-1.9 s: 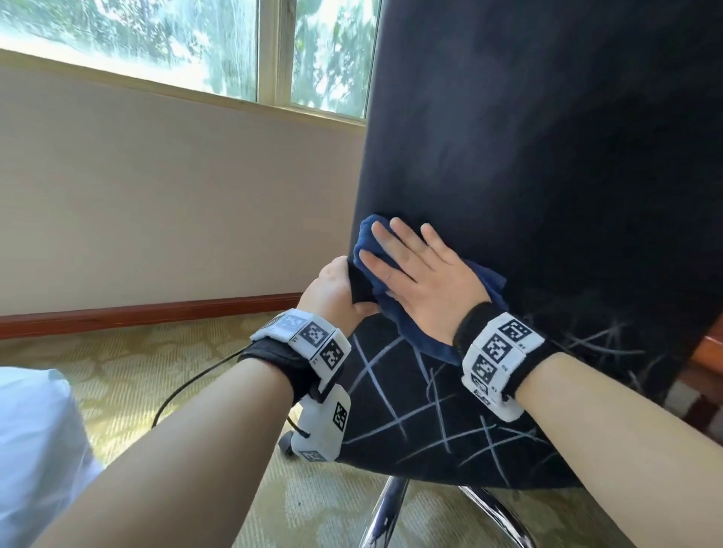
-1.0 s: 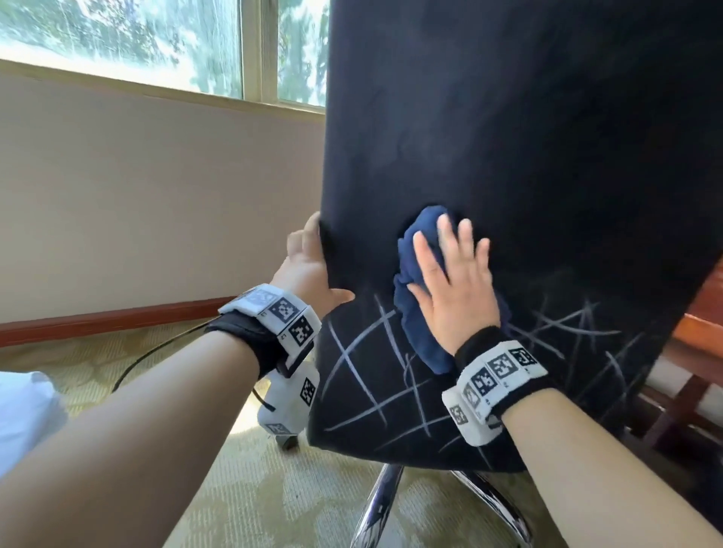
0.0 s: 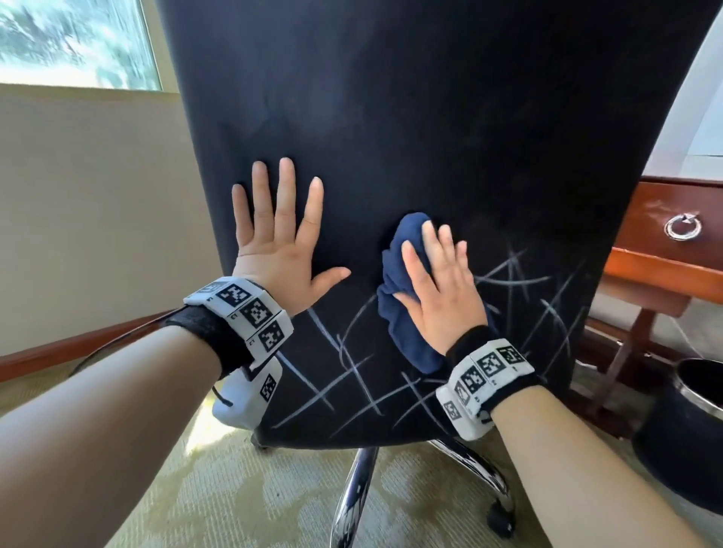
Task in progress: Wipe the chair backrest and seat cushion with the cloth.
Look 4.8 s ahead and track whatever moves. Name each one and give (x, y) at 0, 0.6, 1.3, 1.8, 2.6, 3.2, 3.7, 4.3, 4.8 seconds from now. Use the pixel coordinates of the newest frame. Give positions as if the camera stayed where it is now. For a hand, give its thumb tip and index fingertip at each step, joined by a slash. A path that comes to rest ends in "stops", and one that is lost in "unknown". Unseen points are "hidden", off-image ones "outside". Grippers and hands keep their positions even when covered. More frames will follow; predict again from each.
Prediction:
blue cloth: (425, 292) (461, 275) (496, 278) (507, 292) (551, 297) (538, 299) (558, 311) (535, 309) (550, 340)
black swivel office chair: (412, 158) (400, 150) (386, 171) (388, 171) (434, 180) (429, 188) (437, 197) (435, 202) (429, 202)
left hand: (347, 268)/(312, 179) (348, 271)/(341, 179) (393, 260)/(380, 190) (399, 258)/(384, 187) (410, 255)/(394, 191) (434, 265)/(452, 203) (479, 267)/(502, 217) stops
right hand: (396, 282)/(403, 242) (432, 260)/(440, 218) (481, 257)/(510, 221) (489, 272)/(534, 233) (535, 281)/(572, 252) (515, 284)/(546, 253) (557, 283)/(595, 263) (532, 284)/(570, 263) (565, 307)/(598, 289)

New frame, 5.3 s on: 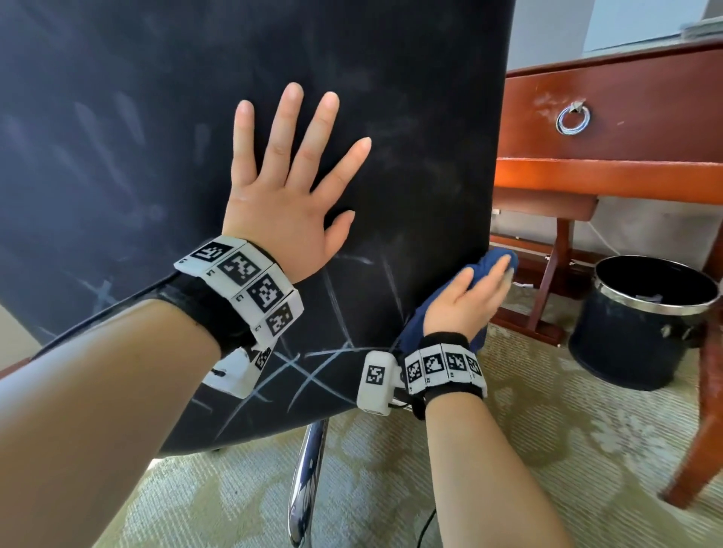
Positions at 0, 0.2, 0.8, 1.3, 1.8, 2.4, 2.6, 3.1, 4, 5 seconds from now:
blue cloth: (455, 305) (437, 292) (438, 309) (435, 316) (400, 308) (389, 300) (405, 302) (374, 280) (361, 276) (361, 278)
black swivel office chair: (254, 130) (260, 132) (269, 145) (269, 147) (268, 141) (259, 142) (261, 144) (247, 145) (230, 133) (230, 117)
left hand: (353, 204)/(362, 131) (356, 207)/(366, 134) (365, 229)/(379, 150) (355, 269)/(373, 194) (359, 270)/(376, 195) (347, 271)/(366, 197) (337, 272)/(353, 190) (316, 269)/(320, 175) (285, 287)/(286, 191) (240, 297)/(228, 184)
right hand: (469, 267)/(503, 254) (435, 257)/(470, 237) (444, 277)/(477, 261) (438, 283)/(470, 270) (411, 277)/(444, 258) (396, 268)/(430, 242) (411, 274)/(442, 251) (360, 255)/(392, 218) (334, 267)/(355, 219) (339, 261)/(365, 216)

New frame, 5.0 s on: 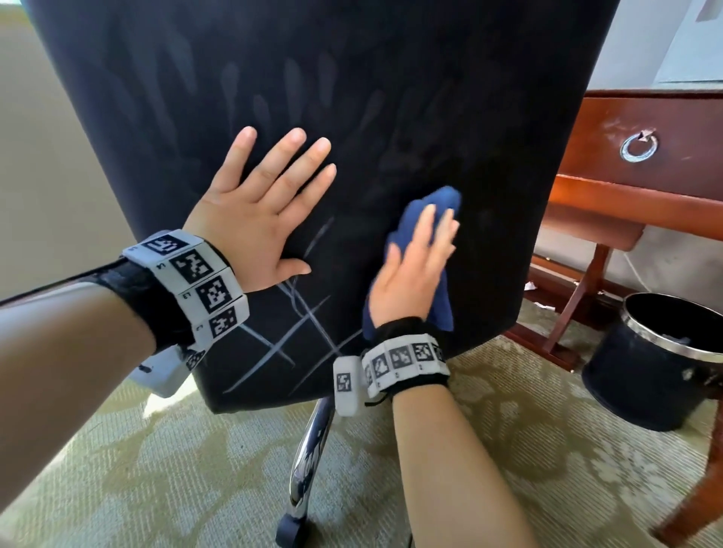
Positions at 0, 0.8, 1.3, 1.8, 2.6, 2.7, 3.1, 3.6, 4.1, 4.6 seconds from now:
blue cloth: (412, 263) (330, 256) (339, 208) (412, 229) (290, 294) (287, 285) (285, 288) (285, 287) (279, 340) (256, 340)
black swivel office chair: (333, 96) (311, 70) (307, 47) (322, 35) (319, 33) (318, 25) (320, 29) (314, 29) (306, 43) (269, 66)
left hand: (303, 260)/(319, 155) (231, 233)/(198, 113) (204, 228)/(182, 114) (211, 240)/(224, 142) (181, 253)/(227, 86) (180, 253)/(222, 81) (194, 252)/(228, 68) (187, 252)/(219, 76) (168, 252)/(189, 94) (145, 245)/(146, 106)
right hand: (395, 243)/(426, 207) (309, 275)/(271, 243) (331, 216)/(282, 188) (391, 221)/(403, 169) (280, 311)/(224, 284) (283, 305)/(225, 285) (278, 307)/(216, 286) (277, 306)/(218, 290) (264, 359)/(229, 353) (242, 356)/(197, 349)

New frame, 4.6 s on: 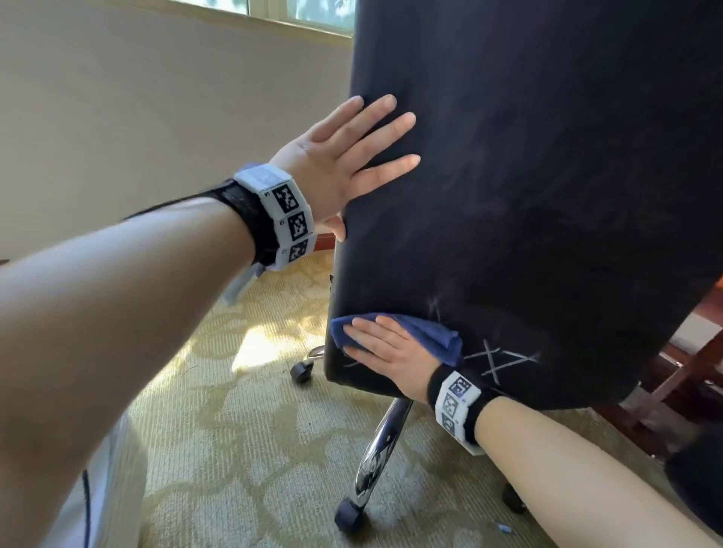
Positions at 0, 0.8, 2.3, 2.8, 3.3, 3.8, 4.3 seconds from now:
blue cloth: (395, 339) (373, 345) (403, 360) (435, 324) (472, 324) (493, 409) (423, 295)
black swivel office chair: (525, 130) (443, 183) (424, 235) (432, 222) (424, 227) (440, 217) (449, 202)
left hand: (353, 242)/(413, 143) (315, 359)/(313, 319) (335, 347)/(314, 308) (344, 335)/(314, 305) (361, 338)/(338, 300) (358, 344)/(340, 302) (360, 346)/(342, 305)
right hand: (382, 349)/(346, 333) (359, 359)/(329, 349) (388, 363)/(362, 343) (427, 318)/(395, 305) (455, 316)/(422, 310) (473, 409)/(456, 403) (406, 282)/(384, 270)

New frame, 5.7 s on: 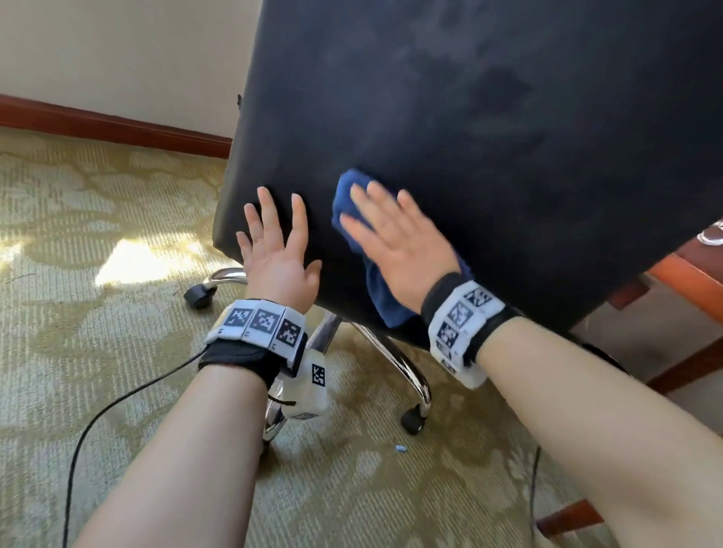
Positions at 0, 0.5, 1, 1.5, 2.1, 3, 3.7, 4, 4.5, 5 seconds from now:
blue cloth: (390, 246) (489, 183) (517, 140) outside hidden hidden outside outside outside outside
black swivel office chair: (480, 68) (552, 21) (564, 7) outside outside outside outside outside hidden hidden
left hand: (319, 259)/(293, 192) (378, 168)/(364, 76) (392, 138)/(375, 41) outside unknown
right hand: (383, 241)/(352, 210) (487, 174)/(456, 127) (508, 126)/(485, 68) outside unknown

